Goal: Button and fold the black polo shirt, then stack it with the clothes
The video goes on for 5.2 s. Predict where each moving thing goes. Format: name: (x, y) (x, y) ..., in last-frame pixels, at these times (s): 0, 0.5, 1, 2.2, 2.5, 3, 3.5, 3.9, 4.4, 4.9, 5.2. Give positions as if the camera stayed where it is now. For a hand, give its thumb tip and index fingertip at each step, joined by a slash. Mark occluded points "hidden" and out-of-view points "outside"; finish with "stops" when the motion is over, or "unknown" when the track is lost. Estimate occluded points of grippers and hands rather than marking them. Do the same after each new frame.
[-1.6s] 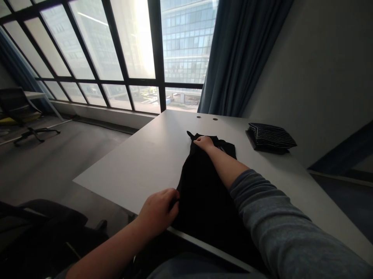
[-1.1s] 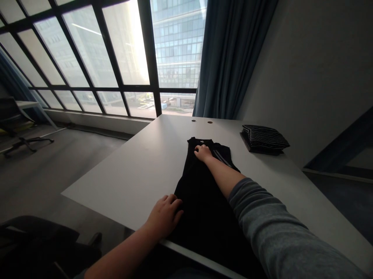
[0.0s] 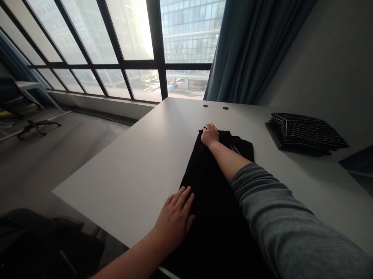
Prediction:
black polo shirt: (217, 201) (214, 201) (225, 207) (216, 194) (207, 197) (207, 195) (206, 201) (206, 201) (209, 198) (212, 207) (211, 204)
left hand: (191, 215)/(194, 196) (187, 238)/(197, 211) (202, 240)/(207, 223) outside (210, 262)/(212, 265) (201, 261)/(212, 239) (174, 252)/(189, 229) (154, 240)/(169, 238) (165, 245)/(173, 246) (166, 255)/(181, 258) (174, 256)/(185, 254)
right hand: (202, 134)/(202, 131) (195, 138)/(199, 132) (244, 148)/(243, 143) (240, 138)/(236, 133) (222, 136)/(221, 136) (212, 139)/(218, 133) (225, 202)/(217, 189) outside/(223, 264) outside/(237, 275) outside outside

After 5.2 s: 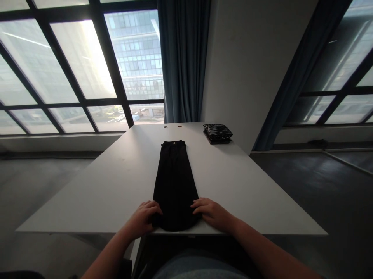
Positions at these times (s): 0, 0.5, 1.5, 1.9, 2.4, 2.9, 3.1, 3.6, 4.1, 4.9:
left hand: (154, 222)/(162, 217) (153, 221)/(159, 219) (159, 218)/(165, 215) (158, 216)/(167, 214) (154, 228)/(165, 224) (157, 222)/(159, 224) (156, 203)/(154, 209) (160, 182)/(160, 182) (160, 181)/(160, 179) (156, 181)/(158, 180)
right hand: (203, 215)/(193, 216) (200, 209)/(195, 210) (199, 207)/(196, 209) (201, 209)/(194, 209) (205, 219)/(195, 219) (201, 211)/(205, 218) (199, 195)/(203, 202) (193, 179)/(191, 178) stops

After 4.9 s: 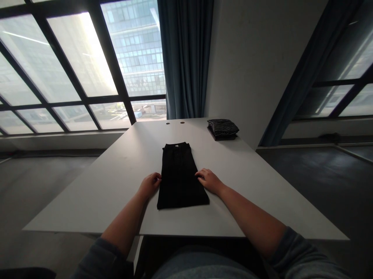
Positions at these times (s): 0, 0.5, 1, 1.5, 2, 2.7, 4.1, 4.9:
black polo shirt: (180, 177) (180, 176) (180, 178) (181, 183) (181, 188) (181, 184) (181, 179) (182, 186)
left hand: (159, 180)/(161, 179) (160, 179)/(161, 179) (162, 169)/(161, 166) (166, 154)/(164, 152) (167, 149)/(166, 147) (169, 146)/(166, 140) (170, 145)/(169, 141) (163, 164)/(170, 161)
right hand: (199, 178)/(195, 177) (199, 178)/(195, 174) (194, 167)/(194, 160) (189, 152)/(190, 150) (187, 145)/(187, 146) (186, 144)/(184, 139) (186, 141)/(186, 140) (195, 159)/(190, 160)

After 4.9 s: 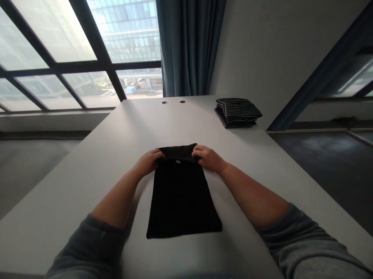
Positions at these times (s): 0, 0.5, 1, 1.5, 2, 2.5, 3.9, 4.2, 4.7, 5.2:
black polo shirt: (181, 193) (181, 193) (182, 194) (181, 192) (181, 193) (181, 196) (179, 188) (180, 197) (180, 198) (181, 201)
left hand: (156, 163)/(165, 160) (164, 155)/(168, 151) (174, 161)/(169, 149) (170, 161)/(165, 147) (165, 163)/(158, 151) (164, 168)/(158, 145) (160, 170)/(160, 166) (158, 177)/(161, 173) (150, 180)/(156, 181) (147, 189)/(158, 195)
right hand: (199, 158)/(193, 159) (194, 153)/(188, 150) (184, 159)/(189, 146) (187, 157)/(197, 144) (189, 161)/(194, 149) (192, 165)/(193, 142) (195, 169)/(191, 156) (197, 174)/(187, 171) (200, 180)/(191, 177) (206, 183)/(192, 187)

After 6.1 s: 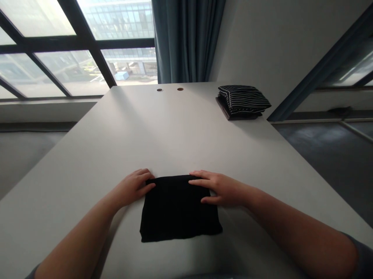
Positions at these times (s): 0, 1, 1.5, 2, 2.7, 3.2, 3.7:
black polo shirt: (180, 208) (180, 208) (180, 204) (180, 197) (178, 203) (183, 210) (192, 209)
left hand: (154, 184)/(155, 182) (153, 183)/(152, 183) (170, 206)/(173, 183) (173, 215)/(181, 182) (159, 177)/(152, 167) (156, 167)/(150, 157) (161, 176)/(160, 166)
right hand: (203, 201)/(188, 183) (201, 198)/(189, 183) (197, 194)/(187, 176) unknown

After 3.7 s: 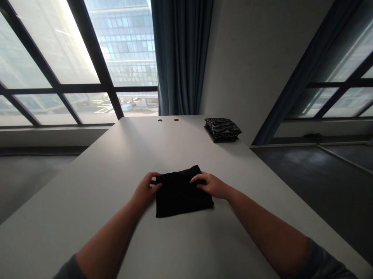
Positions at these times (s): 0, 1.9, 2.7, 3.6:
black polo shirt: (182, 192) (223, 123) (229, 123) (229, 123)
left hand: (161, 184)/(160, 177) (160, 188)/(162, 182) (166, 200)/(170, 188) (167, 199)/(169, 186)
right hand: (198, 185)/(191, 183) (229, 128)/(233, 124) (202, 209)/(195, 191) (201, 207)/(194, 189)

